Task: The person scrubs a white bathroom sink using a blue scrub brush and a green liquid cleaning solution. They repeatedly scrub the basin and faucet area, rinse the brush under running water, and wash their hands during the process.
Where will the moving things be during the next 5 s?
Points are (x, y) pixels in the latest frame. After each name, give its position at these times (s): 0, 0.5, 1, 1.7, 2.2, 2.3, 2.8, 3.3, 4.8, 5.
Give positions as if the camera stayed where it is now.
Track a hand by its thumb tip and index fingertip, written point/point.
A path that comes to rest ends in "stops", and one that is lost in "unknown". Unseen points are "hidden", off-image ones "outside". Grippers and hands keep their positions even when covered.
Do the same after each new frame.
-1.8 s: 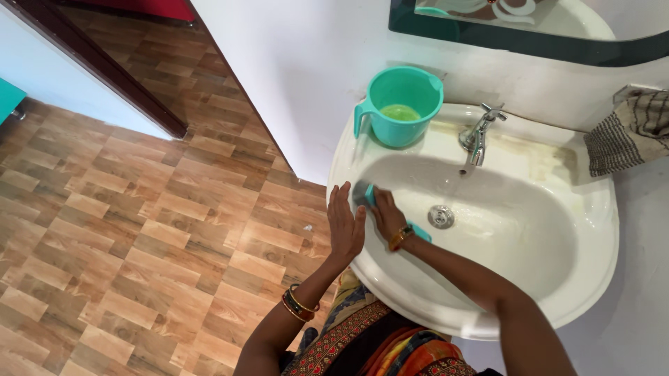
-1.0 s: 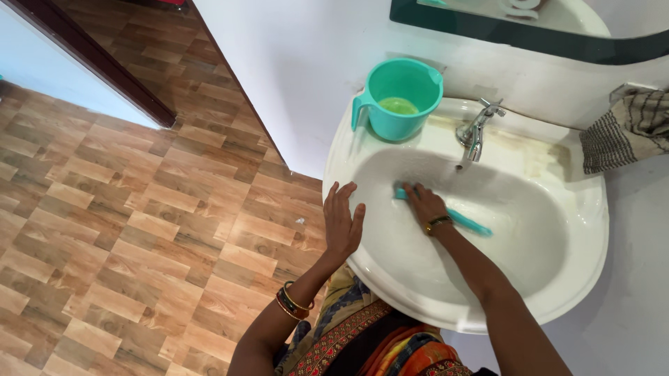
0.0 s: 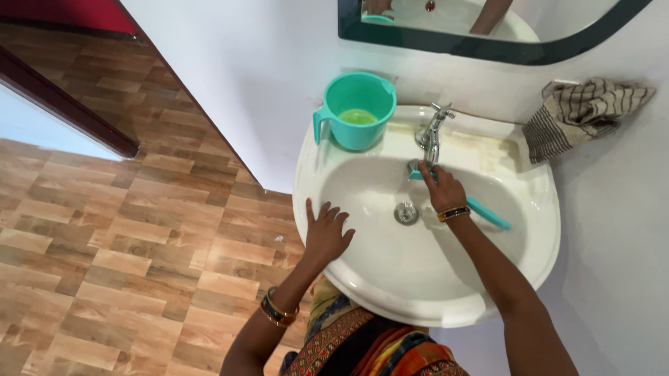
teal scrub brush: (460, 198) (466, 209) (439, 231) (426, 248) (466, 249) (423, 255) (466, 243) (488, 240) (419, 309) (502, 333)
left hand: (352, 232)/(345, 216) (353, 230)/(347, 213) (353, 222)/(347, 206) (349, 220)/(346, 207) (347, 216)/(346, 206) (347, 214)/(346, 206) (347, 212)/(347, 203) (347, 206)/(349, 197) (344, 200)/(343, 185) (345, 209)/(343, 194)
right hand: (436, 182)/(423, 162) (438, 201)/(416, 184) (414, 219)/(413, 196) (376, 245)/(386, 228) (443, 259)/(433, 220) (373, 243)/(389, 229) (437, 255)/(439, 255) (439, 257)/(432, 244) (374, 284)/(368, 257) (469, 280)/(479, 261)

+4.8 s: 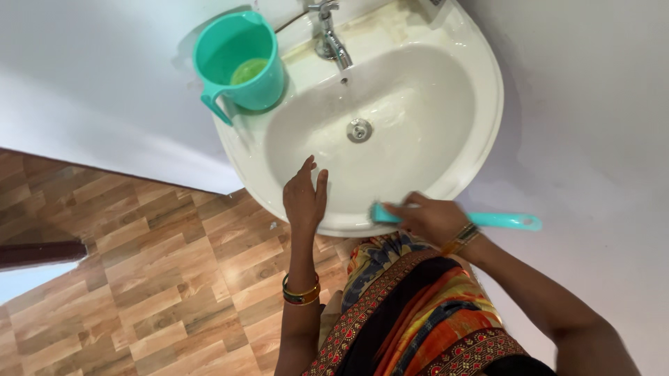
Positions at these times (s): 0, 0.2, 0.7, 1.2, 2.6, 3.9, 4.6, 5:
teal scrub brush: (457, 218) (540, 185) (550, 158) (545, 89) (427, 114) (397, 116) stops
chrome tap handle: (323, 6) (323, 6) (323, 6) (323, 6) (357, 19) (350, 9) stops
left hand: (323, 170)/(311, 158) (329, 177)/(317, 165) (330, 181)/(319, 170) (332, 189)/(323, 177) (337, 18)/(331, 45) (389, 114)/(388, 115) (383, 119)/(390, 124) (358, 105)/(372, 104)
right hand: (401, 224)/(380, 205) (478, 161)/(475, 139) (484, 139)/(486, 115) (474, 89)/(468, 69) (386, 148)/(374, 142) (381, 67)/(384, 74) (372, 74)/(369, 78) (370, 79)/(364, 84)

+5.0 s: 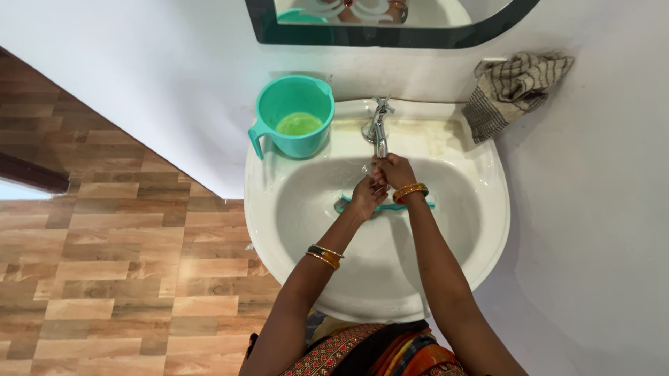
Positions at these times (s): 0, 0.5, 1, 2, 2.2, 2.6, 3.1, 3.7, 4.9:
left hand: (363, 175)/(375, 180) (341, 164)/(352, 158) (345, 165)/(354, 159) (346, 167)/(355, 161) (347, 167)/(356, 161) (348, 169)/(357, 163) (348, 168)/(356, 162) (366, 159)/(380, 167) (405, 143)/(398, 133)
right hand: (382, 160)/(375, 161) (393, 160)/(384, 156) (446, 124)/(441, 121) (418, 163)/(412, 159) (432, 137)/(437, 132) (403, 138)/(430, 128) (380, 145)/(399, 129) (389, 175)/(388, 168) (414, 114)/(397, 118)

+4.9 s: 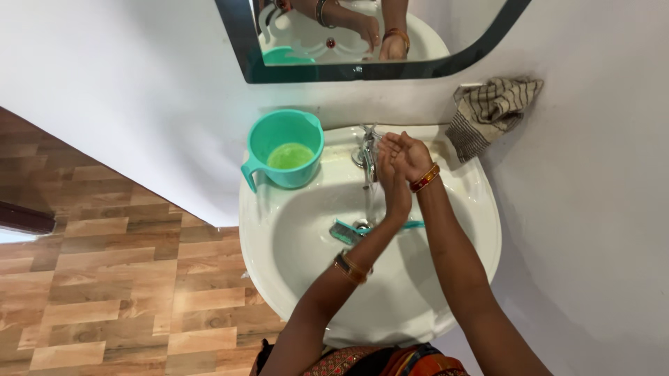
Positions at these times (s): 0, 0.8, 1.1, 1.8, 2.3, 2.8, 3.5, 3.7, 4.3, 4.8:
teal plastic mug: (285, 147) (285, 147) (285, 147) (285, 147) (285, 147) (281, 151) (419, 182) (423, 168) (422, 151) (433, 147)
left hand: (398, 161)/(390, 151) (358, 179)/(367, 174) (366, 185)/(375, 184) (378, 197)/(363, 174) (284, 164)/(252, 149) (250, 151)/(242, 144) (384, 155)/(379, 140) (396, 152)/(390, 141) (417, 172)/(395, 148) (324, 200)/(319, 188)
right hand: (404, 132)/(388, 136) (379, 185)/(372, 182) (385, 191)/(383, 188) (416, 156)/(435, 145) (374, 170)/(384, 146) (379, 170)/(390, 152) (412, 219)/(449, 191) (422, 220)/(460, 195) (416, 229)/(427, 211) (384, 187)/(375, 184)

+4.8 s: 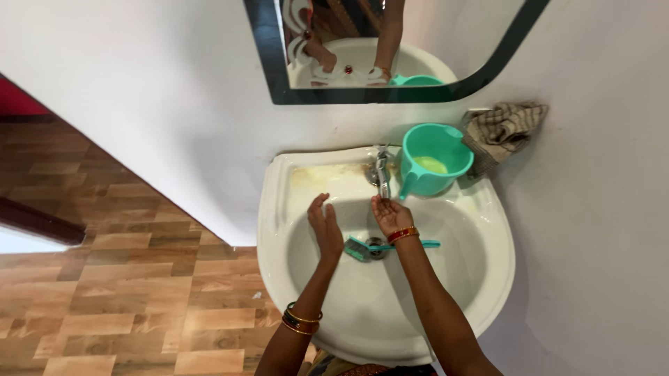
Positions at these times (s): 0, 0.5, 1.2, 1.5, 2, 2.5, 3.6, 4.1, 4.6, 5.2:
left hand: (330, 206)/(326, 195) (286, 212)/(290, 202) (295, 215)/(301, 206) (349, 201)/(353, 198) (377, 191)/(395, 196) (371, 192)/(387, 195) (370, 201)/(381, 202) (288, 128)/(296, 132) (353, 181)/(373, 182) (363, 200)/(375, 200)
right hand: (390, 200)/(382, 196) (366, 183)/(359, 182) (303, 190)/(315, 174) (386, 205)/(382, 200) (398, 207)/(392, 198) (402, 202)/(393, 200) (390, 208)/(386, 206) (331, 130)/(324, 131) (372, 191)/(364, 188) (382, 204)/(376, 202)

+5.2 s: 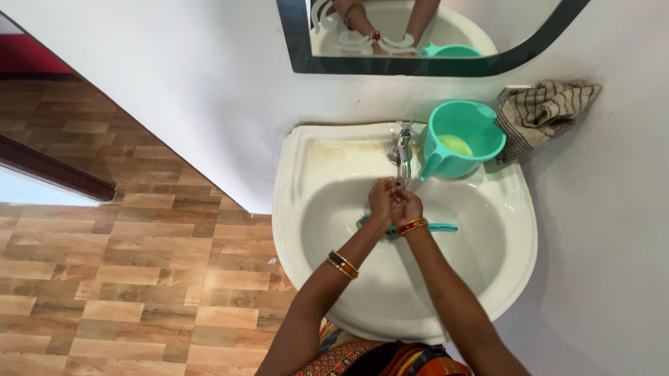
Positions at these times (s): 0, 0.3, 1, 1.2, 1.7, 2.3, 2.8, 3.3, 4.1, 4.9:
teal scrub brush: (408, 227) (415, 235) (374, 150) (374, 168) (384, 172) (354, 157) (387, 170) (383, 166) (416, 222) (411, 221)
left hand: (381, 181)/(394, 182) (329, 176)/(338, 168) (297, 193)/(300, 184) (297, 192)/(301, 185) (299, 193)/(303, 184) (302, 193)/(308, 185) (300, 197)/(306, 188) (300, 199)/(306, 190) (297, 202)/(304, 192) (289, 203)/(295, 193)
right hand: (400, 186)/(395, 184) (430, 242)/(415, 233) (385, 153)/(365, 138) (379, 170)/(365, 160) (398, 174)/(383, 163) (366, 153)/(351, 146) (391, 165)/(389, 162) (390, 163)/(380, 160) (432, 235)/(427, 219) (431, 233)/(415, 212)

